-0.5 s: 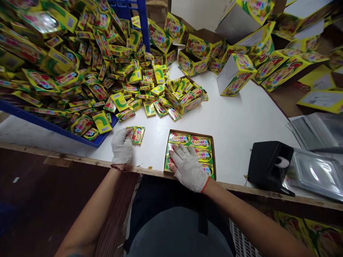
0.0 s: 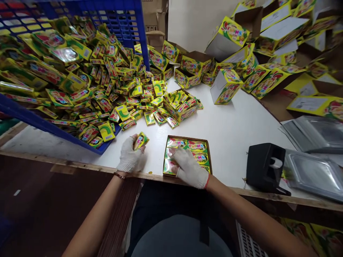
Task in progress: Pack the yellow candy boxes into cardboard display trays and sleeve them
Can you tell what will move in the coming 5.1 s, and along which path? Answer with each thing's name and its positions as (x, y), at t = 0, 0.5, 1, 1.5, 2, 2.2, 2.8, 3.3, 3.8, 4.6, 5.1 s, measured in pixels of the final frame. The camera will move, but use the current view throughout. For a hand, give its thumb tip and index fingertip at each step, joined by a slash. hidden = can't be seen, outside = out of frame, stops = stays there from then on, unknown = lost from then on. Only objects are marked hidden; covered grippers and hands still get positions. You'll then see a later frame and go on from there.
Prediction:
small yellow candy box: (141, 141) (174, 151) stops
small yellow candy box: (141, 141) (141, 139) (164, 132) (178, 140) stops
small yellow candy box: (172, 122) (172, 122) (172, 122) (172, 122) (172, 121) (170, 120) (197, 150) (195, 168) stops
small yellow candy box: (150, 118) (150, 118) (150, 118) (150, 118) (150, 118) (150, 118) (150, 118) (150, 118) (152, 117) (196, 150) (196, 152)
left hand: (144, 146)/(138, 135) (157, 147)/(155, 139) (161, 141)/(159, 126) (176, 149)/(179, 142) (194, 171)/(194, 156) (191, 169)/(191, 153) (194, 153)/(197, 141) (153, 128)/(152, 123) (154, 118)/(151, 116) (167, 130)/(168, 127) (164, 120)/(158, 115)
right hand: (171, 166)/(169, 151) (176, 153)/(171, 148) (180, 151)/(180, 137) (185, 148)/(178, 140) (173, 124)/(175, 122) (172, 126)/(173, 121) (200, 162)/(193, 148) (191, 179)/(186, 162) (186, 184)/(186, 156) (195, 154)/(191, 148) (192, 152)/(190, 152)

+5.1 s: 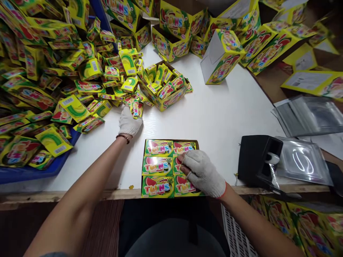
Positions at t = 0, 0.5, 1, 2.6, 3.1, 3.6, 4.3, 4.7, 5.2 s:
small yellow candy box: (137, 109) (185, 142) (181, 148) (185, 144) (185, 144) (185, 144) hidden hidden hidden
clear plastic tray cover: (301, 160) (301, 160) (301, 160) hidden (291, 153) (170, 152) (168, 155) (166, 154) (165, 154)
left hand: (141, 116)/(132, 109) (180, 157)/(177, 147) (176, 166)/(176, 146) (176, 161)/(175, 142) (176, 164)/(178, 145) unknown
right hand: (181, 165)/(177, 164) (185, 146)/(182, 128) (181, 144)/(175, 141) unknown

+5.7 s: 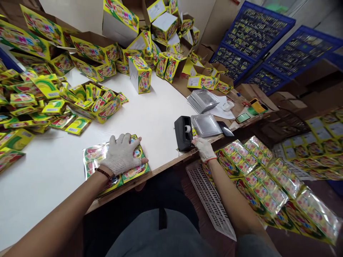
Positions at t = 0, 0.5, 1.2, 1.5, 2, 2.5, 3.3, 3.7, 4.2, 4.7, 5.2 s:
yellow cardboard display tray: (116, 166) (116, 166) (116, 166) (116, 166) (116, 166) (126, 150) (125, 144) (125, 145) (127, 145) stops
clear plastic tray cover: (116, 163) (116, 163) (118, 164) (118, 164) (120, 165) (127, 148) (125, 143) (125, 144) (128, 144) stops
left hand: (146, 158)/(140, 140) (146, 157)/(140, 140) (148, 162)/(140, 141) (139, 152)/(141, 141) (128, 160)/(127, 147) (132, 163)/(136, 153) (135, 164)/(141, 162) (135, 164)/(141, 163) (134, 165)/(141, 158) (146, 157)/(144, 155) (118, 143)/(121, 139)
right hand: (192, 140)/(193, 143) (193, 152)/(194, 157) (151, 152)/(159, 156) (144, 155)/(149, 156) (145, 162)/(143, 150) (153, 157)/(144, 151) (198, 148)/(198, 151) (193, 157)/(195, 163) (146, 157)/(153, 163) (151, 163)/(154, 165) (197, 138)/(194, 143)

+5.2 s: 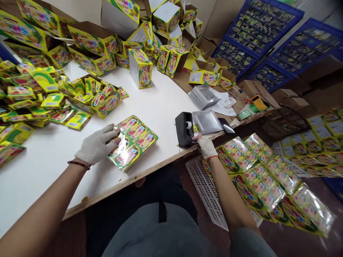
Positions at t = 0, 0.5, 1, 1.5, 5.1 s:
yellow cardboard display tray: (130, 142) (136, 146) (138, 136) (140, 136) (256, 211)
clear plastic tray cover: (130, 141) (136, 144) (138, 134) (140, 135) (259, 209)
left hand: (119, 138)/(122, 134) (135, 169)/(141, 162) (147, 158)/(150, 154) (146, 158)/(148, 157) unknown

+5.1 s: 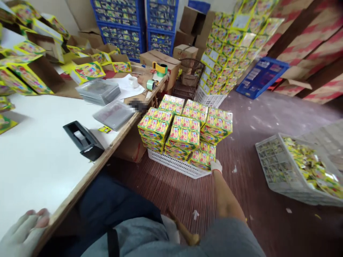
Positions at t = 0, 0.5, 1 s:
yellow cardboard display tray: (203, 156) (195, 161) hidden
clear plastic tray cover: (204, 153) (195, 158) hidden
right hand: (212, 157)/(215, 157) (182, 144)/(183, 143) (101, 156)/(93, 152)

